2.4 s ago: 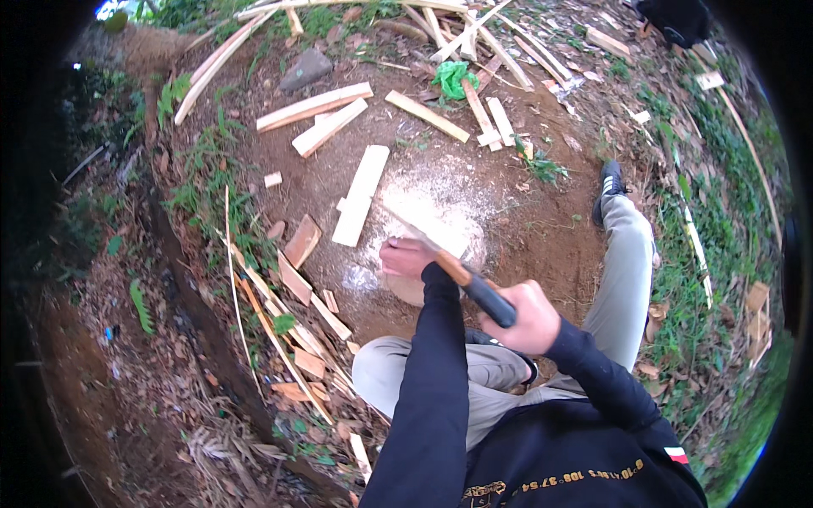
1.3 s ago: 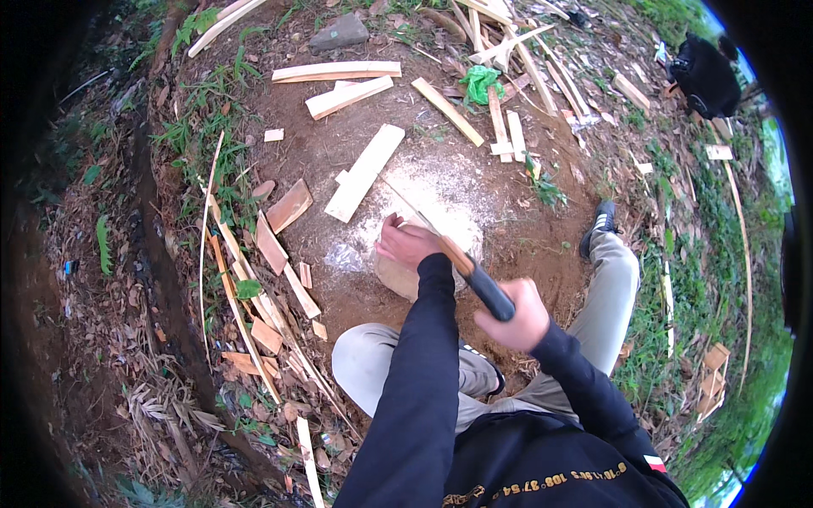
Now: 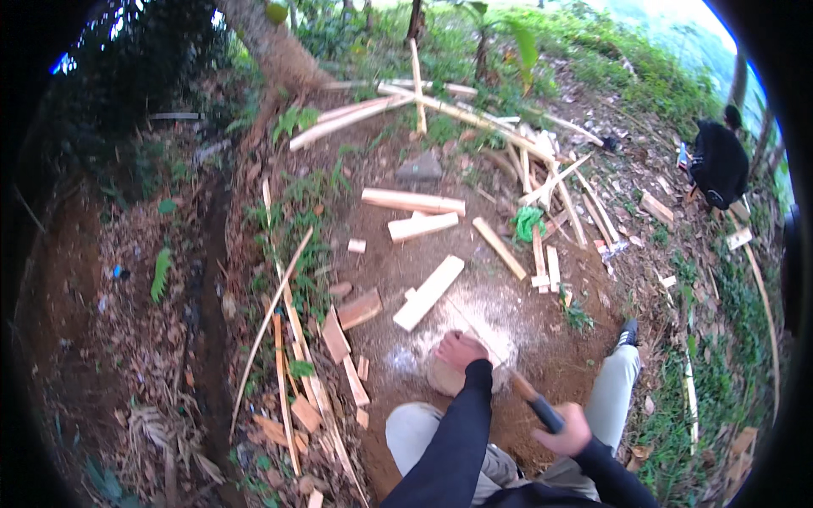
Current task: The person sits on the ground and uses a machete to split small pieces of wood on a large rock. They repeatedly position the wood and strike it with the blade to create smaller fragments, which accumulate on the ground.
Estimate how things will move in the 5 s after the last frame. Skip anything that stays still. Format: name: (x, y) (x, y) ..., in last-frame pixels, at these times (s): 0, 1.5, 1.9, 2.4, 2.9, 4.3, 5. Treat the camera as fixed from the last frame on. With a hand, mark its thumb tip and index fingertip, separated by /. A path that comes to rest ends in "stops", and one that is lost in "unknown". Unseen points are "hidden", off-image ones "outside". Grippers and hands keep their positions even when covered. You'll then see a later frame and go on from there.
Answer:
hand saw with orange and black handle: (508, 371) (473, 322) (475, 313) (478, 325) (503, 350) (479, 321) (500, 344)
right hand: (535, 431)/(551, 430) (508, 373)/(525, 376) (507, 362)/(521, 364) (516, 377)/(529, 379) (542, 408)/(554, 409) (514, 372)/(527, 374) (529, 394)/(539, 396)

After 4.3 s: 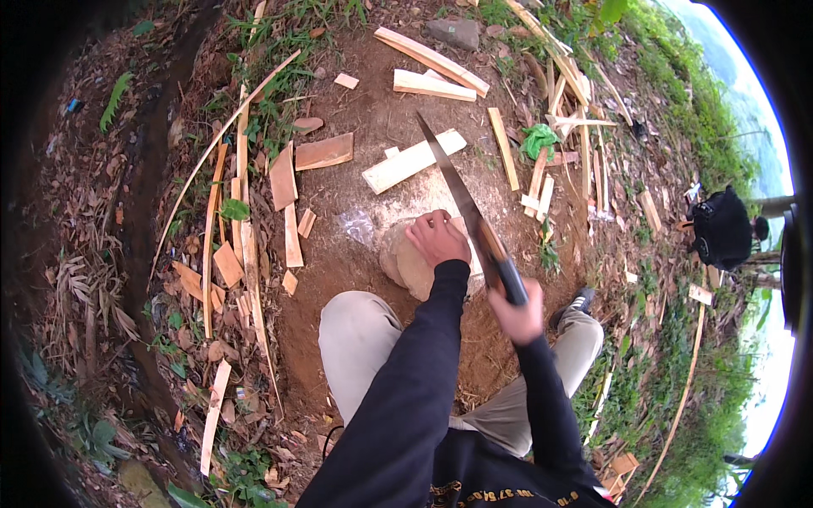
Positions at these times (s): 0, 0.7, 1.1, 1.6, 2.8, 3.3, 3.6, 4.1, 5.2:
hand saw with orange and black handle: (473, 218) (486, 255) (491, 259) (476, 223) (513, 285) (515, 275) (545, 306) (529, 266) (521, 267)
right hand: (493, 295)/(506, 303) (500, 328)/(511, 334) (508, 331)/(517, 338) (487, 300)/(499, 307) (543, 369)/(557, 368) (540, 352)/(556, 351) (580, 380)/(598, 378) (565, 337)/(579, 340) (540, 337)/(550, 347)

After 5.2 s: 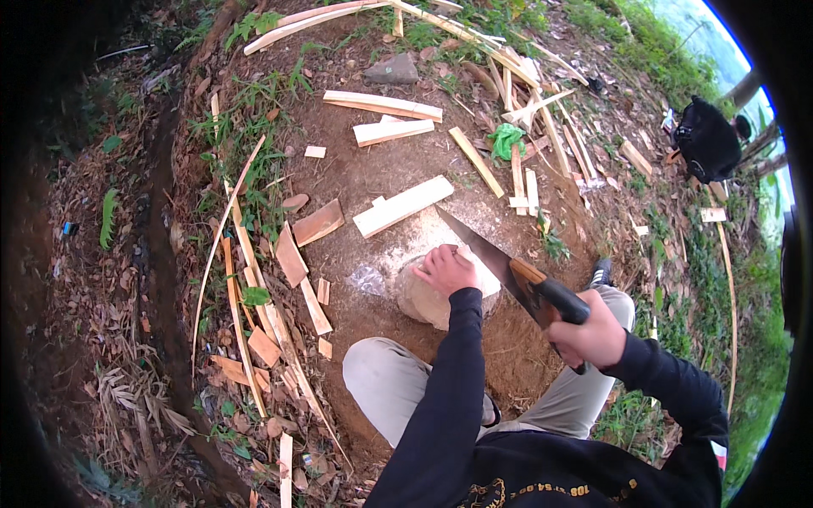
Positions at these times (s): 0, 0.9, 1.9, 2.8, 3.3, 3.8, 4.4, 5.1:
hand saw with orange and black handle: (511, 274) (503, 265) (560, 342) (534, 350) (524, 302) (528, 303) (551, 326) (528, 309)
right hand: (548, 329)/(560, 335) (533, 331)/(547, 335) (603, 428)/(615, 427) (563, 439)/(576, 439) (553, 403)/(566, 395) (563, 393)/(580, 391) (599, 409)/(610, 394) (568, 390)/(582, 388)

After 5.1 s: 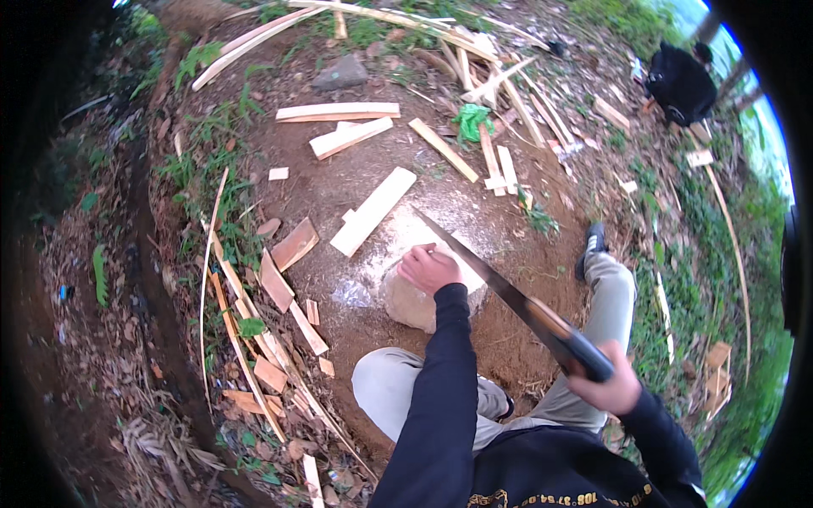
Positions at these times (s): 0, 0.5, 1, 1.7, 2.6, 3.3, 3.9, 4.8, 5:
hand saw with orange and black handle: (518, 302) (522, 293) (513, 286) (476, 258) (487, 274) (472, 262) (482, 280) (484, 259) (499, 290)
right hand: (572, 383)/(587, 379) (568, 364)/(586, 361) (555, 352)/(570, 351) (519, 324)/(537, 324) (523, 339)/(539, 341) (509, 339)/(523, 343) (508, 347)/(523, 349) (510, 335)/(529, 335) (534, 362)/(553, 362)

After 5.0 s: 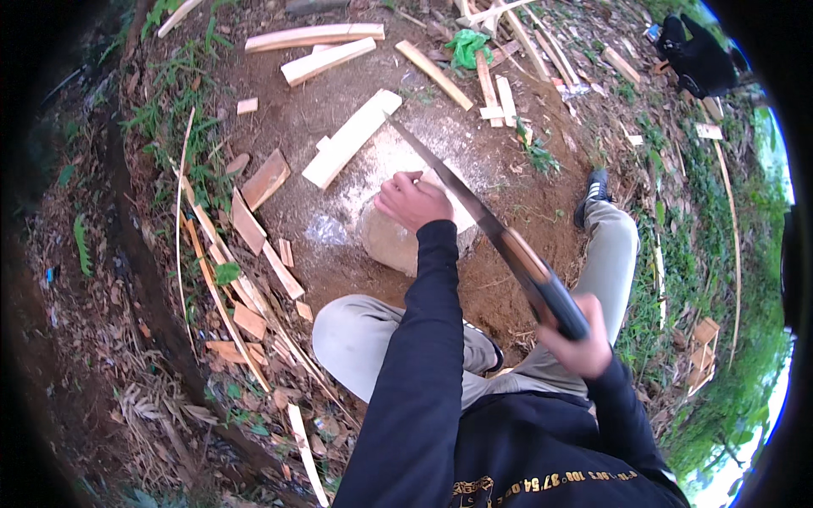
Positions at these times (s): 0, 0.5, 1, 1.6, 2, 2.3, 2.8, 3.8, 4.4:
hand saw with orange and black handle: (493, 231) (442, 156) (463, 188) (443, 165) (447, 158) (484, 210) (451, 157) (490, 216) (431, 145)
short pale wooden block: (453, 202) (458, 190) (457, 191) (460, 189) (458, 190) (458, 191) (461, 187) (459, 192) (449, 189)
left hand: (418, 180)/(418, 178) (428, 176)/(426, 173) (429, 173)/(427, 172) (430, 168)/(430, 167) (434, 174)/(432, 173) (434, 171)/(433, 170) (437, 171)/(435, 170) (433, 172)/(431, 170) (422, 178)/(421, 174)
right hand: (531, 322)/(552, 324) (494, 249)/(513, 257) (516, 274)/(529, 276) (497, 248)/(511, 254) (491, 235)/(503, 235) (533, 301)/(543, 306) (511, 260)/(523, 263) (531, 295)/(545, 302) (470, 235)/(488, 240)

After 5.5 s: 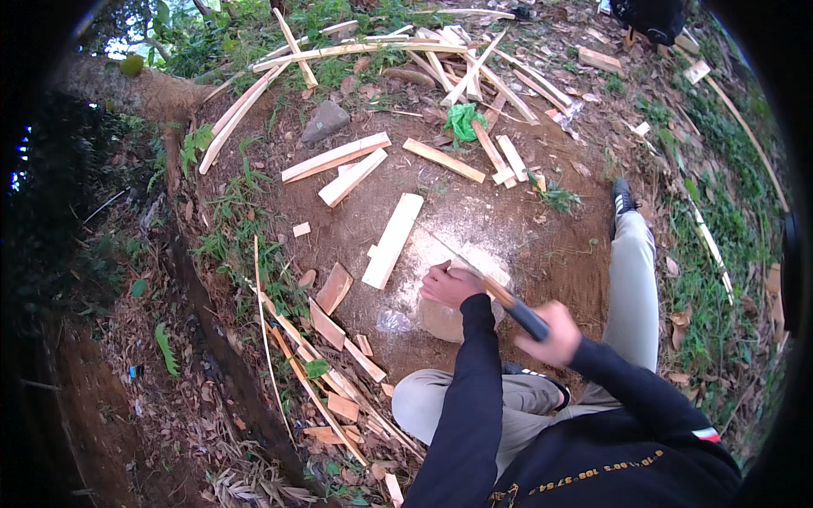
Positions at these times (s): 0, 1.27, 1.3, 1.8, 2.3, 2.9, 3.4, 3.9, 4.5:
hand saw with orange and black handle: (490, 284) (477, 274) (459, 265) (471, 229) (550, 227) (564, 201) (569, 200) (560, 200) (566, 198)
short pale wooden block: (473, 273) (483, 267) (481, 264) (478, 267) (482, 265) (480, 268) (485, 263) (406, 245) (415, 274)
left hand: (448, 270)/(447, 267) (448, 268)/(447, 267) (446, 267)/(445, 267) (458, 251)/(454, 250) (454, 250)/(456, 239) (454, 265)/(476, 238) (479, 287)/(467, 249) (418, 266)/(397, 243) (416, 281)/(396, 255)
right hand: (515, 336)/(519, 323) (510, 331)/(524, 324) (498, 325)/(510, 317) (482, 265)/(493, 271) (559, 266)/(573, 271) (577, 247)/(587, 253) (580, 244)/(590, 250) (575, 244)/(586, 253) (583, 242)/(594, 252)

